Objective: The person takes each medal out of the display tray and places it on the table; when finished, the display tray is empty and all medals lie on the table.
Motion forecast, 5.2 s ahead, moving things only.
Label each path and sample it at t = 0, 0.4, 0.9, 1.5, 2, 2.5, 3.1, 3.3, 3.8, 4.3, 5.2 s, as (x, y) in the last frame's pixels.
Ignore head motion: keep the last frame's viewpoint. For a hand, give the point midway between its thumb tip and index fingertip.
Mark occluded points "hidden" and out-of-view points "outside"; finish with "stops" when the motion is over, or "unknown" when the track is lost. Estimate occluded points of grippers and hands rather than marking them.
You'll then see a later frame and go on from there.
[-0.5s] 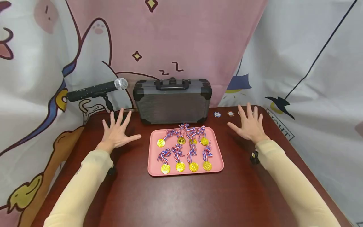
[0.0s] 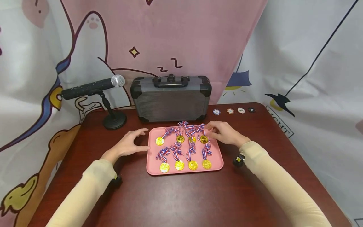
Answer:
gold medal with striped ribbon: (204, 139) (203, 139) (214, 127) (220, 132) stops
gold medal with striped ribbon: (192, 139) (192, 139) (192, 139) (192, 139) (192, 139) (192, 139) (190, 139) (190, 138) (194, 139) (220, 120) (227, 131)
left hand: (152, 138) (155, 147) stops
right hand: (211, 132) (205, 141) (216, 126) (223, 130) (220, 128) (203, 135) (193, 139) (192, 140) (197, 137) (222, 118) (230, 130)

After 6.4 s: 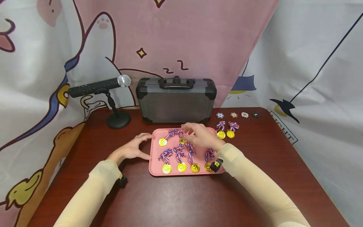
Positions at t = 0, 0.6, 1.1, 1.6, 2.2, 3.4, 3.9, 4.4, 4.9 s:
gold medal with striped ribbon: (183, 141) (183, 140) (185, 139) (184, 139) (182, 132) (246, 117) (243, 135) stops
right hand: (186, 133) (183, 136) (186, 137) (185, 135) (185, 131) (248, 116) (245, 135) (244, 128) (202, 127)

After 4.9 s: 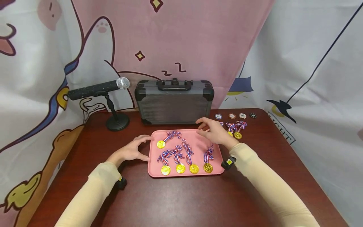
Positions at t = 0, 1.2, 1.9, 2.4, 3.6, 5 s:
gold medal with striped ribbon: (161, 144) (160, 145) (186, 128) (235, 120) (247, 134) (247, 134)
right hand: (200, 127) (163, 145) (189, 127) (238, 119) (250, 132) (209, 169)

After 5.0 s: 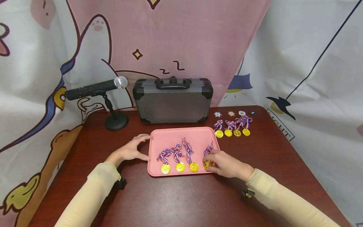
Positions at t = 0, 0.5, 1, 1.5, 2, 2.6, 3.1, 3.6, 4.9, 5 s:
gold medal with striped ribbon: (208, 165) (211, 166) (224, 152) (228, 151) (226, 155) stops
gold medal with striped ribbon: (194, 167) (194, 167) (194, 167) (194, 167) (194, 167) (194, 167) (194, 167) (194, 167) (238, 141) (240, 143)
right hand: (209, 167) (211, 168) (223, 150) (229, 149) (228, 152) (227, 149) (201, 160) (194, 166) (238, 138) (240, 140)

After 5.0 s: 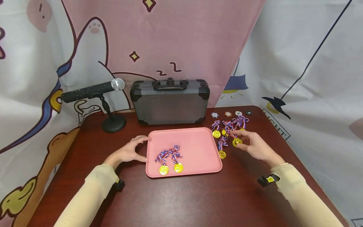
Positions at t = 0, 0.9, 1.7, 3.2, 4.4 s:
gold medal with striped ribbon: (237, 143) (233, 151) stops
gold medal with striped ribbon: (179, 168) (179, 168) (179, 168) (185, 168) (241, 148)
right hand: (237, 140) (235, 151) (227, 146) (185, 170) (241, 146)

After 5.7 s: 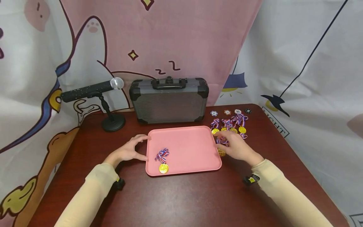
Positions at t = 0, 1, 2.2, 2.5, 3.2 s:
gold medal with striped ribbon: (164, 168) (163, 168) (216, 139) (239, 134) (252, 148)
right hand: (220, 141) (165, 169) (217, 136) (241, 131) (255, 147)

